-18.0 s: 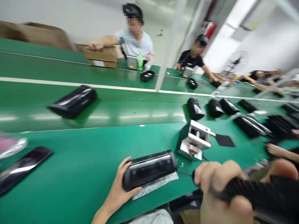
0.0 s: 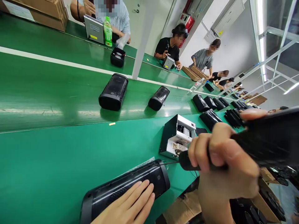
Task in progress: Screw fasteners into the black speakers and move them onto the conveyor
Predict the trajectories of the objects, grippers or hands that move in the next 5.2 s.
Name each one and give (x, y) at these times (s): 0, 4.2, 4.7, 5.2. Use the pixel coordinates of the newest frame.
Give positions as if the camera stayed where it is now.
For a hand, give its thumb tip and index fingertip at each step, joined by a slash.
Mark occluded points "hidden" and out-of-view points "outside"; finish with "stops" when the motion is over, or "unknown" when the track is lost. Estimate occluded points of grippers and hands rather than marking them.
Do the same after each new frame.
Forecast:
black electric screwdriver: (248, 144) (151, 157) (257, 129) outside
right hand: (224, 136)/(255, 120) (102, 186)/(140, 151) (228, 122)/(242, 118) (238, 144)/(260, 130)

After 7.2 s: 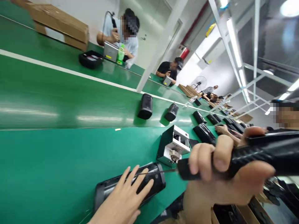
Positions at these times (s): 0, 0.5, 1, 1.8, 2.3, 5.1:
black electric screwdriver: (243, 159) (222, 141) (250, 186) (219, 183) (217, 192) (251, 154)
right hand: (238, 163)/(233, 135) (207, 136)/(214, 136) (241, 181)/(253, 169) (190, 177)/(202, 172) (191, 188)/(199, 185) (227, 146)/(246, 143)

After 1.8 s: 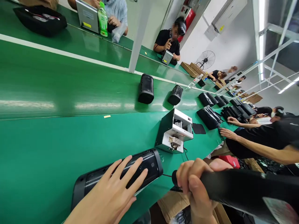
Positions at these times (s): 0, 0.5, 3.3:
black electric screwdriver: (238, 190) (231, 196) (296, 142)
black speaker: (118, 180) (116, 182) (120, 175)
left hand: (142, 197)/(148, 172) (140, 195)/(147, 173) (126, 177)/(143, 170)
right hand: (191, 175)/(209, 170) (192, 187)/(204, 184) (252, 132)/(287, 125)

